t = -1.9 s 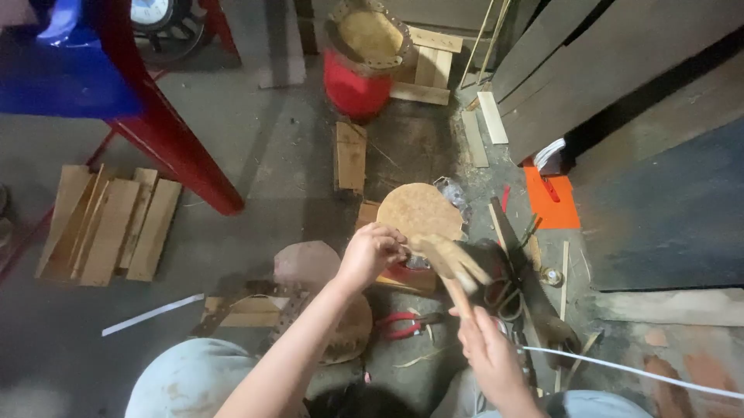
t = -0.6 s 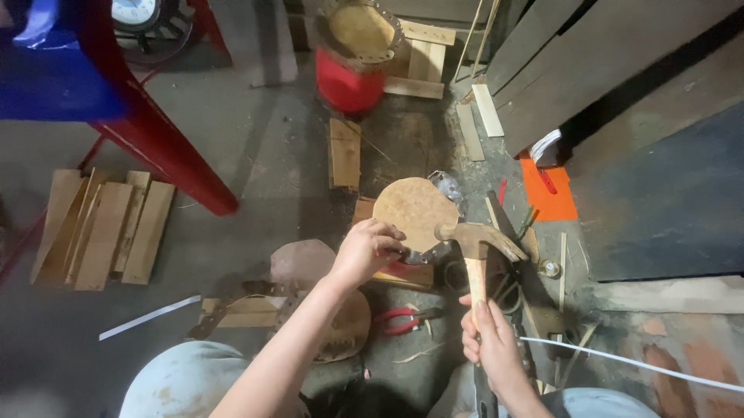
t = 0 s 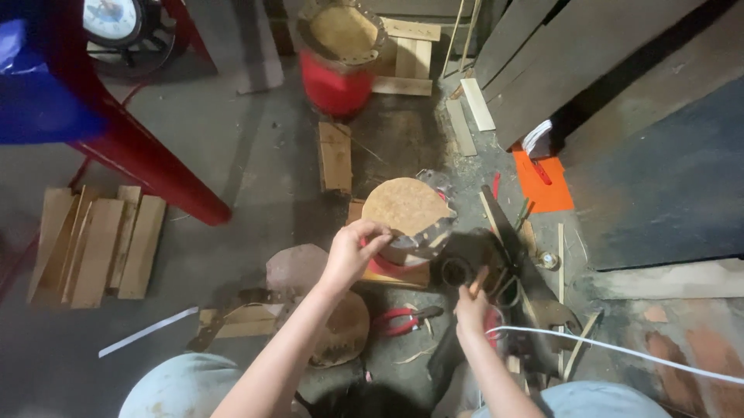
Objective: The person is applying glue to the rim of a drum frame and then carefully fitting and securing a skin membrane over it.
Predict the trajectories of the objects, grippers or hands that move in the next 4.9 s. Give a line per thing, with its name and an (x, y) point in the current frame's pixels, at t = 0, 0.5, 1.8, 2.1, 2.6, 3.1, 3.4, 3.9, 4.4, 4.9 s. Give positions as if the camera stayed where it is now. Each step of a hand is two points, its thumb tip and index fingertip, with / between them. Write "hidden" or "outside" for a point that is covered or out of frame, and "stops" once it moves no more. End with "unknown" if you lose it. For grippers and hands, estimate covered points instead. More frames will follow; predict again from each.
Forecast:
claw hammer with wooden handle and black grip: (465, 311) (453, 324) (541, 281) stops
curved hide strip with punched holes: (442, 228) (447, 232) (452, 227) (451, 231) (459, 232) (464, 237) (467, 232) (482, 245) (487, 247) (494, 220)
left hand: (390, 241)/(389, 239) (388, 243)/(391, 231) (395, 265)/(395, 255) (395, 265)/(397, 255) (396, 263)/(399, 262) (398, 259)/(402, 260) (404, 259)/(406, 257) (404, 259)/(411, 260) (413, 258)/(419, 257) (427, 264)/(436, 247)
right hand: (462, 288)/(465, 290) (457, 298)/(473, 291) (414, 262)/(414, 259) (414, 263)/(414, 261) (414, 260)/(415, 259) (412, 259)/(415, 262) (419, 256)/(422, 254) (417, 264)/(415, 259) (427, 255)/(432, 257) (442, 264)/(427, 256)

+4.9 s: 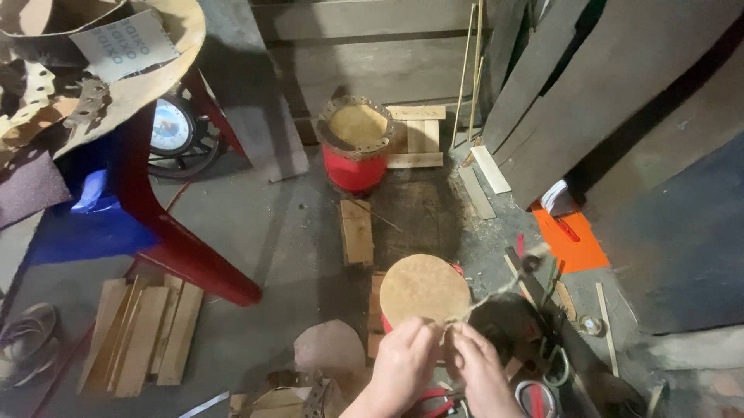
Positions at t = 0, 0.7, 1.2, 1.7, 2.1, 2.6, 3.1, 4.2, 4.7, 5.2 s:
curved hide strip with punched holes: (502, 290) (505, 303) (493, 289) (436, 255) (400, 236) (409, 233) (403, 237) stops
left hand: (437, 344)/(443, 326) (429, 342)/(433, 322) (424, 332)/(431, 319) (367, 287)/(372, 285) (365, 290)/(366, 290) (377, 301)/(377, 300) (374, 302)/(372, 299) (364, 306)/(368, 302) stops
right hand: (458, 338)/(443, 330) (438, 330)/(427, 347) (441, 330)/(436, 356) (431, 373)/(431, 396) (457, 391)/(458, 402) (403, 411)/(400, 413) (482, 354)/(481, 360) (479, 354)/(481, 347) (479, 352)/(478, 358) (500, 364)/(506, 368)

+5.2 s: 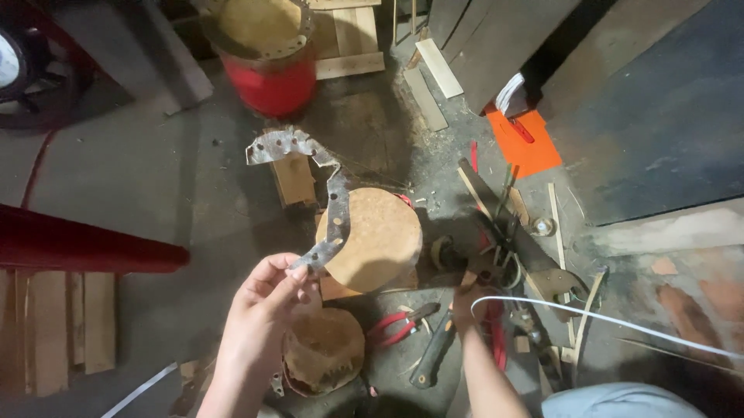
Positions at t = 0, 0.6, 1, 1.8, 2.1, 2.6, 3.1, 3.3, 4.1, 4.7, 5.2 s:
claw hammer with wooden handle and black grip: (456, 308) (494, 316) (475, 314) stops
curved hide strip with punched holes: (338, 180) (339, 185) (332, 187) (346, 191) (385, 198) (337, 203) (339, 213) (336, 215) (363, 217) (383, 221) (380, 222)
scissors with grey loop handles: hidden (474, 316) (471, 314) (466, 307) stops
left hand: (300, 271)/(305, 263) (299, 278)/(306, 274) (291, 281)/(298, 275) (302, 285)/(311, 286) (321, 301)/(329, 303) (267, 317)/(279, 308) (265, 333)/(274, 317) (260, 336)/(269, 323) (282, 333)/(292, 321) (297, 337)/(305, 325) (298, 338)/(307, 329)
right hand: (466, 284)/(472, 287) (515, 289)/(518, 291) (454, 263)/(478, 248) (453, 245)/(453, 231) (491, 258)/(486, 248) (434, 245)/(446, 245) (442, 278)/(439, 273) (459, 274)/(456, 271) (451, 259)/(450, 250) (448, 242)/(450, 232) (420, 285)/(417, 280)

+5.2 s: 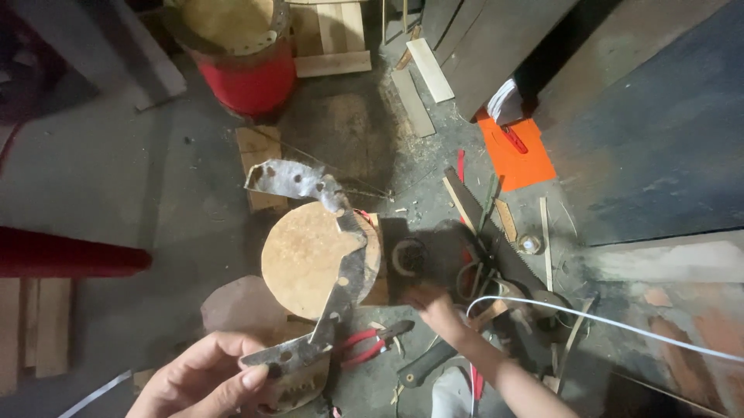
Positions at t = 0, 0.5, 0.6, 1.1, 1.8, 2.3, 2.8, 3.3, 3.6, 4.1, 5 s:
right hand: (409, 301)/(406, 296) (465, 257)/(468, 257) (467, 260)/(469, 264) (450, 258)/(450, 254) (448, 259)/(448, 256) (445, 257)/(452, 256) (441, 275)/(452, 262) (438, 273)/(438, 267) (453, 266)/(453, 255) (445, 276)/(439, 265) (436, 272)/(432, 272)

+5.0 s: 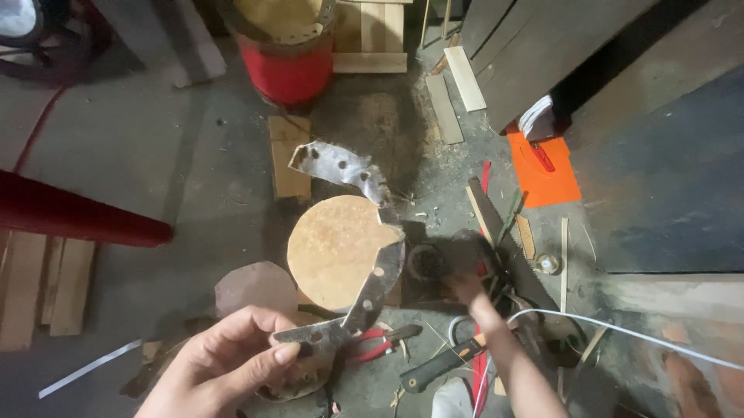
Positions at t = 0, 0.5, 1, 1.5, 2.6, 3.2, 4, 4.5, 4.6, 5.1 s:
curved hide strip with punched holes: (395, 236) (395, 237) (390, 232) (390, 235) (387, 231) (393, 233) (390, 230) (379, 217) (376, 214) (456, 253)
small round container of nails: (425, 262) (425, 262) (425, 262) (425, 262) (425, 262) (425, 262) (474, 239) (449, 249) (445, 253) (451, 265)
left hand: (283, 353)/(296, 345) (288, 353)/(298, 347) (279, 353)/(292, 342) (280, 355)/(292, 343) (282, 351)/(292, 340) (286, 351)/(298, 342) (281, 347)/(292, 340) (277, 333)/(286, 327) (283, 322)/(292, 319) (380, 357)/(385, 352)
right hand: (448, 279)/(444, 278) (450, 260)/(447, 261) (465, 267)/(470, 266) (460, 281)/(462, 277) (463, 272)/(465, 270) (447, 279)/(447, 273) (491, 255)/(490, 254) (459, 264)/(458, 256) (457, 264)/(452, 264) (394, 357)/(387, 367)

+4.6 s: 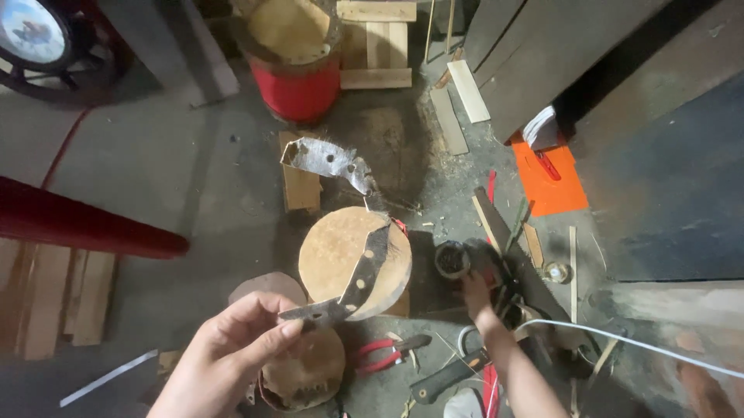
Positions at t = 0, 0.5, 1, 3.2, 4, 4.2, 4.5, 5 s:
curved hide strip with punched holes: (381, 222) (460, 259) (557, 359) (420, 237) (412, 263) (413, 250) (415, 249) (362, 337)
small round container of nails: (451, 260) (454, 267) (461, 281) stops
left hand: (292, 329)/(301, 325) (387, 362)/(391, 358) outside/(430, 414) unknown
right hand: (463, 271)/(458, 271) (401, 364)/(394, 374) outside (400, 260)/(408, 267) (404, 285)/(411, 265) (408, 274)/(408, 257) (406, 270)/(405, 266) (353, 346)/(356, 322)

